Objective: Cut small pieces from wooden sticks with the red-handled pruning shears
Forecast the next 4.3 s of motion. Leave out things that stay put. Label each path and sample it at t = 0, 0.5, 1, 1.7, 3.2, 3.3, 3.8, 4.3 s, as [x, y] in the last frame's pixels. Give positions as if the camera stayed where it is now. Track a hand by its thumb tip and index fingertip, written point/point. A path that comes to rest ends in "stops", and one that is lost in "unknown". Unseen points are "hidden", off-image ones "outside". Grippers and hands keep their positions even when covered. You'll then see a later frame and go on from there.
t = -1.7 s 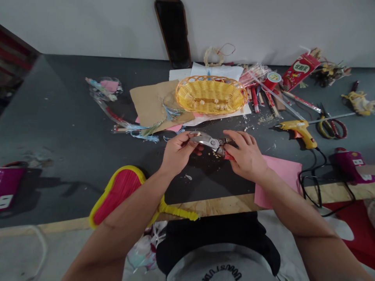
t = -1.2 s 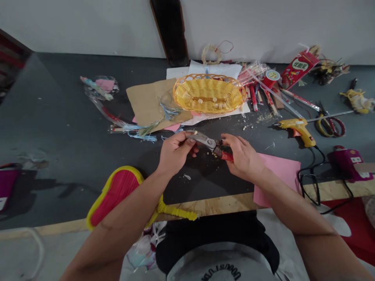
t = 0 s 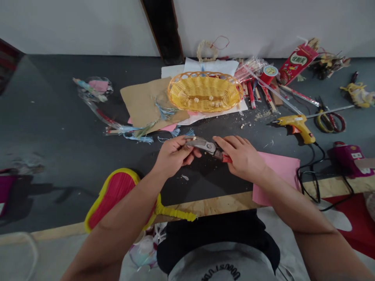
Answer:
left hand: [197, 146]/[196, 151] [200, 141]/[196, 141] [198, 142]/[196, 144] [199, 146]/[196, 147] [200, 143]/[197, 144] [200, 142]/[197, 142] [198, 146]/[194, 147] [199, 144]/[196, 145]

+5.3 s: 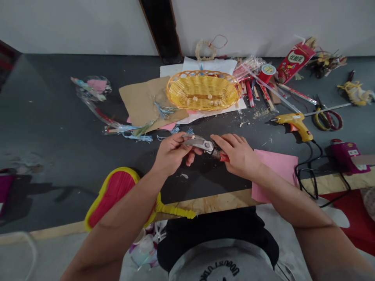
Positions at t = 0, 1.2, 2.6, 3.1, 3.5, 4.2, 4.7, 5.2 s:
red-handled pruning shears: [212, 148] [212, 148] [212, 147] [211, 148] [213, 148] [227, 130] [229, 138] [229, 138]
short wooden stick: [192, 139] [192, 139] [193, 139] [193, 138] [193, 142] [188, 133] stops
tiny cut wood piece: hidden hidden hidden hidden [198, 132] hidden hidden [241, 109]
left hand: [198, 144]/[193, 145] [197, 144]/[197, 147] [197, 142]/[196, 142] [199, 142]/[196, 143] [198, 142]/[195, 145] [196, 133]/[191, 138] stops
right hand: [225, 154]/[210, 137] [226, 154]/[210, 135] [227, 155]/[212, 134] [226, 155]/[211, 139] [225, 157]/[210, 142] [225, 142]/[226, 126] [249, 117]/[238, 114] [243, 110]/[241, 112]

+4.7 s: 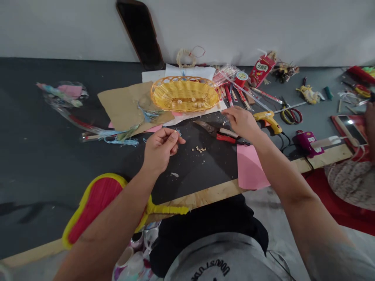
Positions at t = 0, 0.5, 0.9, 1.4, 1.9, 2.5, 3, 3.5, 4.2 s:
red-handled pruning shears: [216, 132] [216, 132] [216, 132] [216, 132] [214, 133] [228, 111] [211, 127] [202, 133] [198, 138]
tiny cut wood piece: hidden [222, 109] [219, 117] [204, 144] hidden hidden hidden hidden hidden
right hand: [229, 116]/[220, 114] [224, 111]/[223, 113] [220, 119]/[219, 121] [208, 143]/[207, 144] [217, 140]/[218, 136] [227, 130]/[228, 123] [221, 140]/[216, 140] [215, 146]/[207, 147] [211, 149]/[205, 151]

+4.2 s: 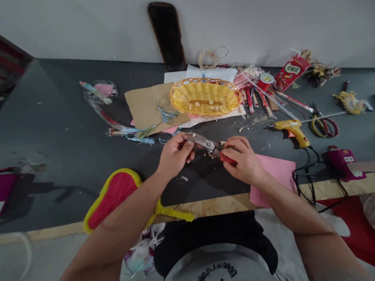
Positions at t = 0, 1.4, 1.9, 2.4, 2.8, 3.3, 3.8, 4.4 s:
short wooden stick: [192, 137] [195, 140] [195, 142] stops
left hand: [197, 139]/[196, 142] [198, 143]/[197, 147] [198, 145]/[195, 149] [200, 145]/[196, 149] [200, 147]/[198, 152] [203, 147]/[199, 150] [203, 148]/[196, 150] [201, 148]/[199, 150]
right hand: [225, 157]/[218, 158] [226, 157]/[215, 143] stops

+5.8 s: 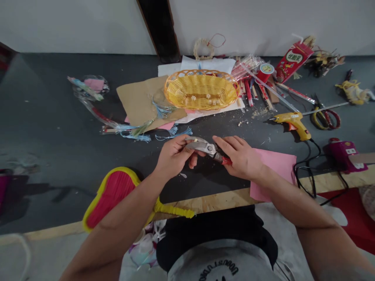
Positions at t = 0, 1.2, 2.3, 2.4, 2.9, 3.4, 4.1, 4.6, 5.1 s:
red-handled pruning shears: [214, 151] [214, 151] [215, 152] [216, 151] [216, 153] [216, 151] [215, 153] [228, 130] [235, 128]
short wooden stick: [195, 142] [196, 142] [195, 143] [195, 143] [196, 143] [197, 141] [196, 147] [194, 137] [191, 134]
left hand: [199, 145]/[198, 149] [201, 146]/[197, 150] [201, 146]/[197, 150] [201, 146]/[198, 150] [203, 147]/[201, 151] [202, 144]/[200, 148] [204, 147]/[199, 153] [198, 136]/[192, 140] [195, 134]/[190, 138]
right hand: [225, 157]/[213, 138] [226, 157]/[212, 138] [227, 158]/[213, 138] [227, 158]/[213, 138] [228, 160]/[213, 144] [227, 158]/[213, 140] [226, 157]/[213, 145] [227, 142]/[229, 125] [243, 111]/[244, 98]

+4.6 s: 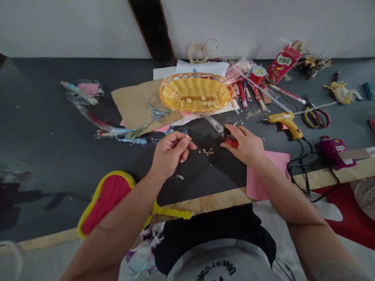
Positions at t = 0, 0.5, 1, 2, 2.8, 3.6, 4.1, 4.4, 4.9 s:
red-handled pruning shears: [223, 131] [230, 128] [230, 128] [230, 128] [230, 128] [271, 106] [224, 131] [214, 141] [249, 105]
short wooden stick: [190, 139] [187, 136] [184, 136] [179, 132] [188, 137] [186, 135] [184, 135] [186, 135] [188, 138]
yellow wicker basket: [196, 93] [196, 93] [178, 87] [172, 96] stops
left hand: [193, 137]/[188, 142] [191, 136]/[186, 139] [191, 136]/[186, 140] [183, 130]/[181, 137] [193, 138]/[191, 141] [194, 137]/[189, 136] [191, 136]/[188, 137] [192, 137]/[188, 139] [194, 138]/[192, 142]
right hand: [223, 142]/[225, 126] [237, 113]/[238, 100] [217, 99]/[217, 97] [213, 73]/[211, 75] [229, 138]/[224, 137] [253, 132]/[263, 131] [232, 138]/[224, 133] [225, 147]/[216, 142] [239, 125]/[238, 119]

